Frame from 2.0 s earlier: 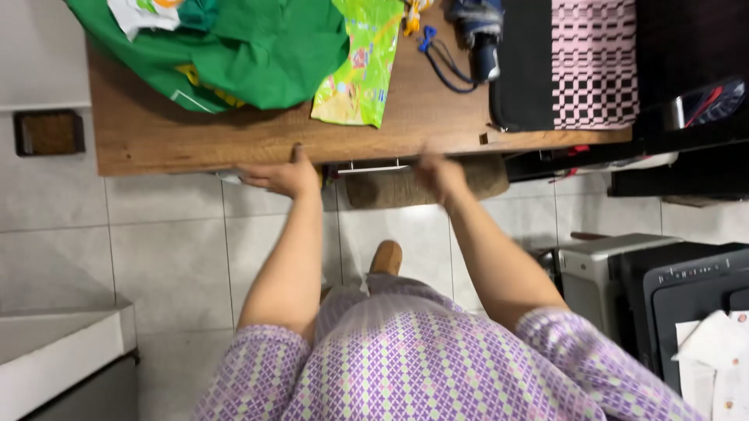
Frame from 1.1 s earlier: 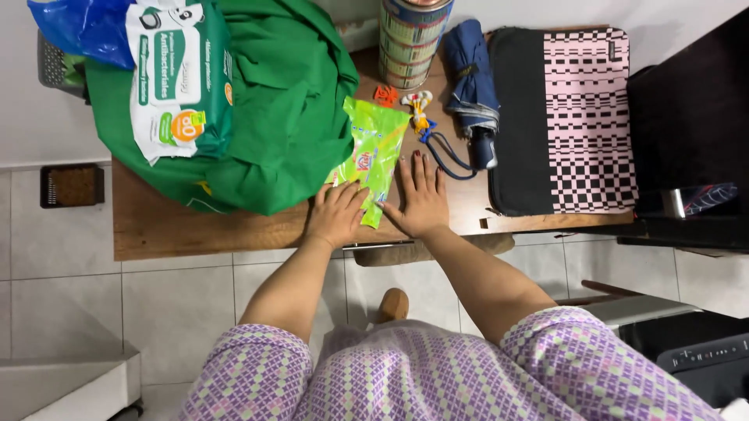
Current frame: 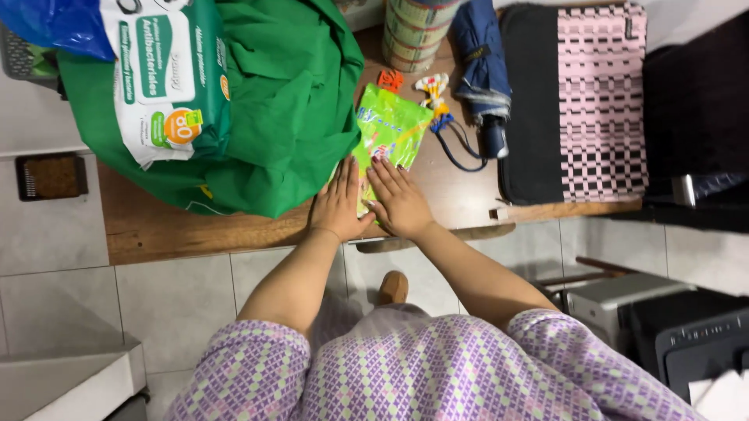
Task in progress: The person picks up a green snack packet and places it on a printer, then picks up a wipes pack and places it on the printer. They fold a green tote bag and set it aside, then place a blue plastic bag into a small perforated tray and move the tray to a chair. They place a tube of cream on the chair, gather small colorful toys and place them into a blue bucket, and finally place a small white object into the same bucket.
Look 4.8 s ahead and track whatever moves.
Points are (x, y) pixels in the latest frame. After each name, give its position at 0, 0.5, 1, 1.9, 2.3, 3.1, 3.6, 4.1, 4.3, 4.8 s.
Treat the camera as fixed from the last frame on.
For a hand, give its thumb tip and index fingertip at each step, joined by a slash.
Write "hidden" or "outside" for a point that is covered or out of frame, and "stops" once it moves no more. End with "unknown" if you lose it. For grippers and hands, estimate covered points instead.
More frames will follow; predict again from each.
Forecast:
green snack packet: (385, 146) (389, 157) (403, 217) (592, 382) outside (705, 398) (730, 406) stops
left hand: (374, 216)/(356, 164) (377, 213)/(364, 170) (379, 259)/(384, 231) outside outside outside outside (617, 392)/(616, 377) (538, 369)/(547, 381) (347, 330)/(344, 313)
right hand: (369, 203)/(367, 170) (386, 171)/(403, 161) (380, 287)/(405, 266) outside outside outside outside outside/(695, 410) (618, 400)/(613, 392) (459, 355)/(456, 345)

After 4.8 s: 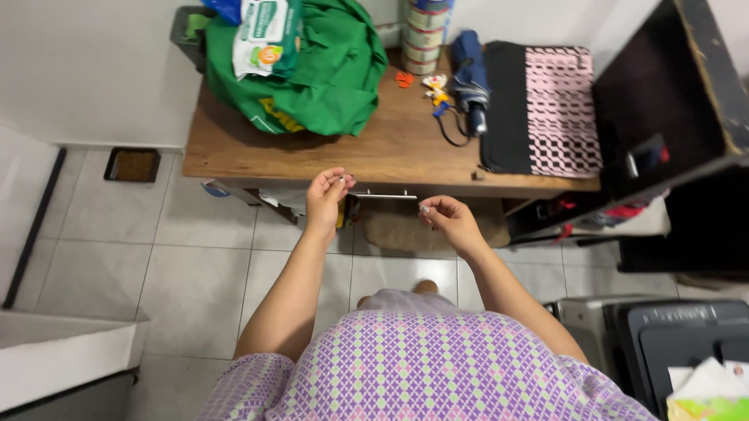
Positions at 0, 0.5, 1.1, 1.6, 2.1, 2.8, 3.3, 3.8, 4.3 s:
white and teal wipes pack: (267, 33) (267, 33) (268, 34) (287, 7) (443, 144) (662, 400) outside outside outside
left hand: (342, 180)/(342, 171) (270, 120)/(229, 97) (230, 13)/(229, 14) outside (447, 152)/(454, 149) (665, 390)/(655, 390) outside outside (637, 282)/(627, 269)
right hand: (423, 210)/(422, 205) (356, 100)/(353, 94) (282, 30)/(292, 31) (289, 30)/outside (431, 179)/(476, 158) (631, 413)/outside outside outside (662, 319)/(685, 294)

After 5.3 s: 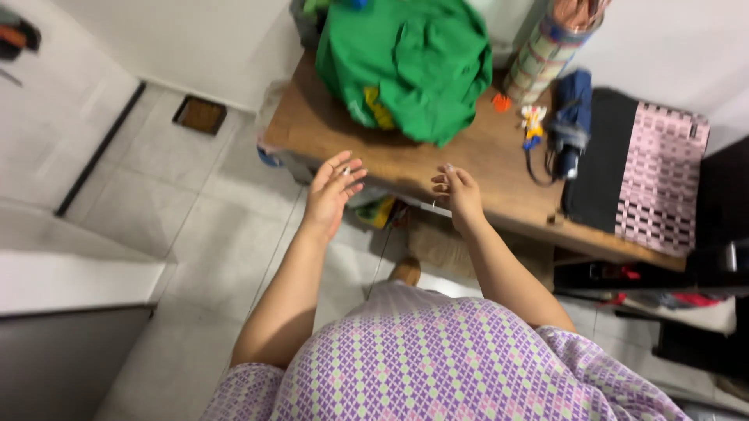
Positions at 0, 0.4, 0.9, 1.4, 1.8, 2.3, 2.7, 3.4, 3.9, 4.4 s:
green tote bag: (406, 64) (406, 64) (424, 57) outside (360, 12) (355, 12) (369, 10) (376, 39) (377, 27) (386, 19)
left hand: (348, 172)/(348, 155) (385, 59)/(382, 50) outside outside outside outside outside outside outside outside
right hand: (446, 166)/(440, 168) (474, 98)/(461, 114) (503, 79)/(521, 70) outside/(526, 4) outside outside outside outside outside outside

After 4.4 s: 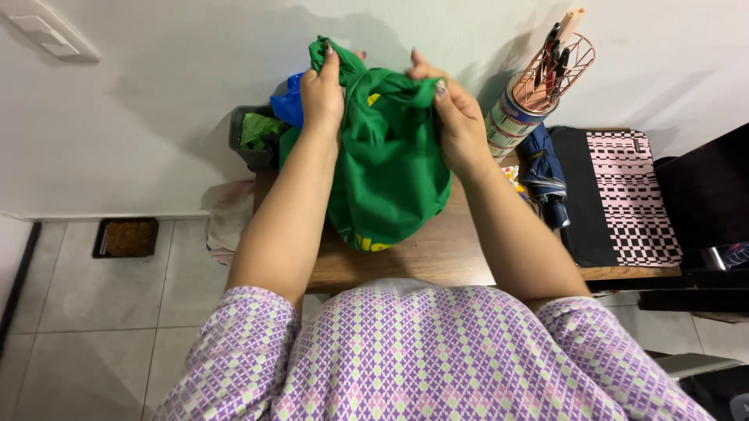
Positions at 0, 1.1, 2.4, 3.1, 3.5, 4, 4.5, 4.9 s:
green tote bag: (384, 161) (370, 165) (435, 186) (444, 193) stops
blue plastic bag: (288, 102) (288, 102) (263, 159) (239, 159) (165, 226) (188, 202) (246, 105) (268, 124)
left hand: (331, 50)/(338, 78) (372, 199)/(368, 189) (231, 150)/(220, 151) (232, 220)/(225, 222) (108, 210)/(123, 211) (153, 201)/(139, 189) (166, 116)/(172, 110) (262, 151)/(260, 111)
right hand: (436, 89)/(411, 78) (360, 179)/(367, 142) (419, 210)/(458, 134) (250, 206)/(257, 211) (164, 223)/(119, 201) (208, 173)/(188, 188) (250, 114)/(249, 86) (281, 133)/(275, 117)

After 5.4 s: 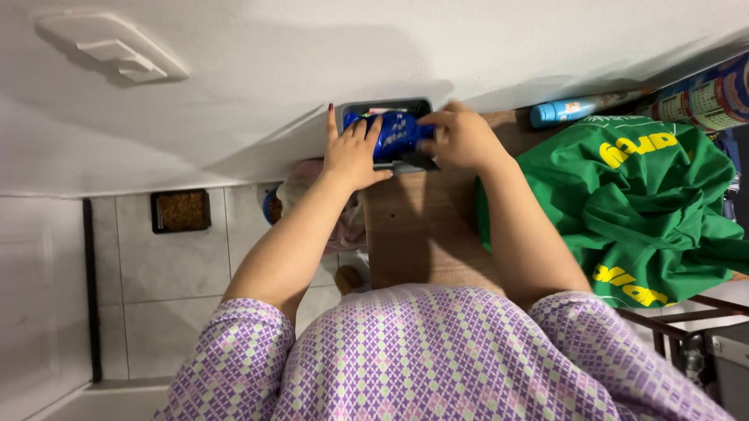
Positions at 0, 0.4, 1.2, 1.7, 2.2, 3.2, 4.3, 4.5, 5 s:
blue plastic bag: (389, 132) (409, 128) (408, 187) (407, 254) (393, 236) (386, 254) hidden hidden hidden
gray perforated basket: (389, 138) (391, 134) (400, 185) (405, 250) (392, 248) (424, 271) (413, 260) stops
gray perforated lid: hidden hidden hidden hidden (419, 274) (437, 258) (417, 258) (420, 258) (423, 256)
left hand: (390, 174)/(379, 117) (393, 174)/(400, 122) (397, 229)/(406, 181) (374, 285)/(403, 243) (361, 269)/(386, 225) (380, 283)/(416, 225) (401, 289)/(434, 252) (417, 308)/(444, 259) (431, 301)/(454, 264)
right hand: (423, 146)/(422, 124) (425, 160)/(415, 152) (425, 219)/(428, 212) (447, 288)/(443, 283) (405, 287)/(419, 274) (488, 256)/(489, 254) (454, 247)/(455, 229) (466, 243)/(461, 228) (470, 238)/(462, 226)

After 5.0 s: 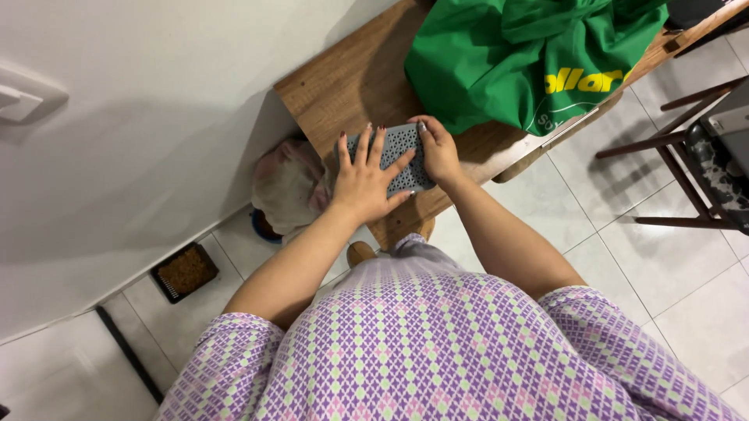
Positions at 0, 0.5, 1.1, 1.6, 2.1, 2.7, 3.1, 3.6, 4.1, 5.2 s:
gray perforated basket: (386, 167) (393, 172) (605, 329) outside outside outside outside outside outside outside
gray perforated lid: (387, 161) (395, 166) (611, 327) outside outside outside outside outside outside outside
left hand: (412, 194)/(414, 148) (350, 162)/(342, 153) (600, 285)/(597, 253) outside outside outside outside outside outside outside
right hand: (422, 124)/(409, 117) (453, 154)/(428, 152) (689, 350)/(629, 316) outside outside outside outside outside outside outside

